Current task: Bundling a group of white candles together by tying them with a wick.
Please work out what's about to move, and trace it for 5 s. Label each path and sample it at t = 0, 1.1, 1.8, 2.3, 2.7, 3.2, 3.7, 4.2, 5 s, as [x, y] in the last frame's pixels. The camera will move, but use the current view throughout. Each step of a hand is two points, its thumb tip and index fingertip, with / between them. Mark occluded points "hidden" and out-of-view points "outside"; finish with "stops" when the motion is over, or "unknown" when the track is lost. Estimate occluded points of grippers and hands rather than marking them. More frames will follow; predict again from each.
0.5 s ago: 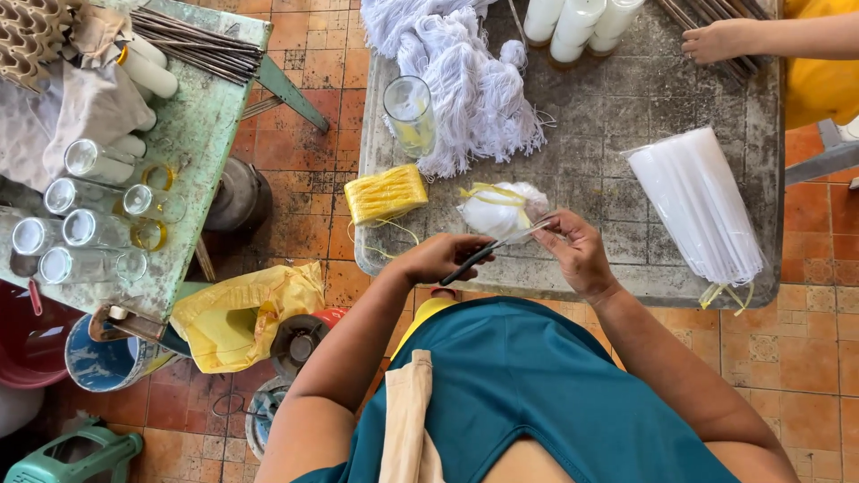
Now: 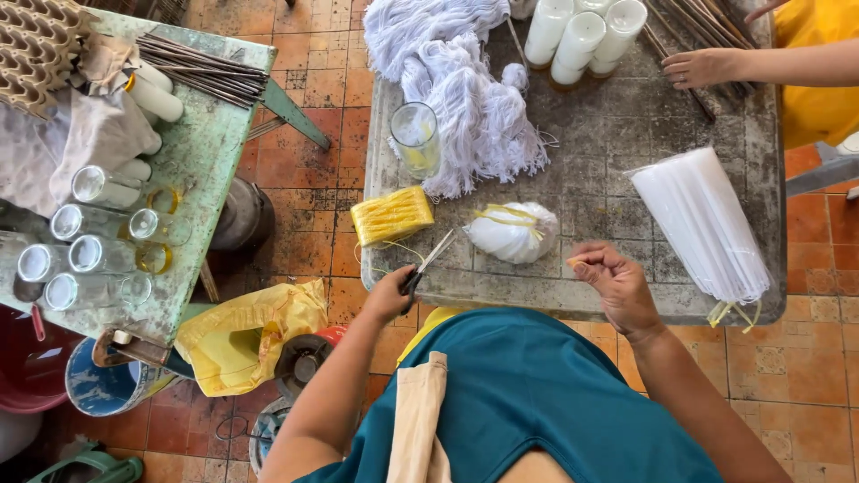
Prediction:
bundle of white candles with yellow tie: [511, 231] [511, 231] [596, 134] [603, 137] stops
bundle of white candles with yellow tie: [701, 227] [701, 227] [701, 227] [701, 227] [703, 236] [653, 305] [571, 232] [528, 206] [528, 225]
left hand: [421, 297]/[420, 263] [408, 115]/[406, 114] [423, 192]/[422, 189] [489, 223]/[477, 226] [678, 226]/[678, 201] [655, 301]/[625, 272] [557, 290]/[543, 223] [527, 256]/[511, 189] [563, 171]/[557, 169]
right hand: [575, 264]/[572, 262] [511, 266]/[563, 187] [629, 108]/[642, 119] [738, 219]/[679, 229] [718, 250]/[690, 262] [676, 307]/[661, 310] [561, 294]/[596, 240] [521, 251]/[555, 169] [605, 233]/[587, 213]

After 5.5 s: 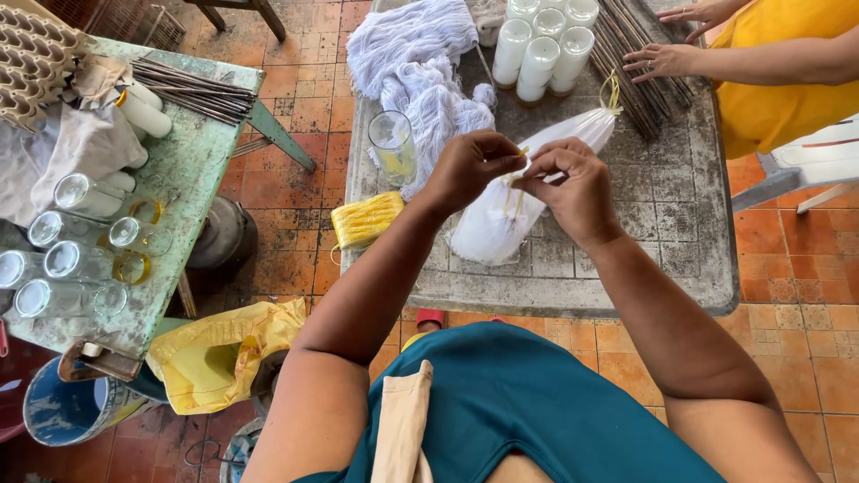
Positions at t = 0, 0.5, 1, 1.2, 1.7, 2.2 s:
bundle of white candles with yellow tie: [494, 221] [507, 204] [503, 214] [500, 217] [507, 216] [505, 227]
left hand: [524, 162]/[522, 160] [511, 274]/[505, 240] [510, 233]/[498, 235] [510, 229]/[496, 198] [500, 234]/[504, 243] [497, 227]/[492, 226]
right hand: [512, 179]/[525, 174] [502, 171]/[516, 141] [494, 204]/[503, 181] [496, 219]/[503, 203] [506, 186]/[506, 133] [490, 201]/[488, 201]

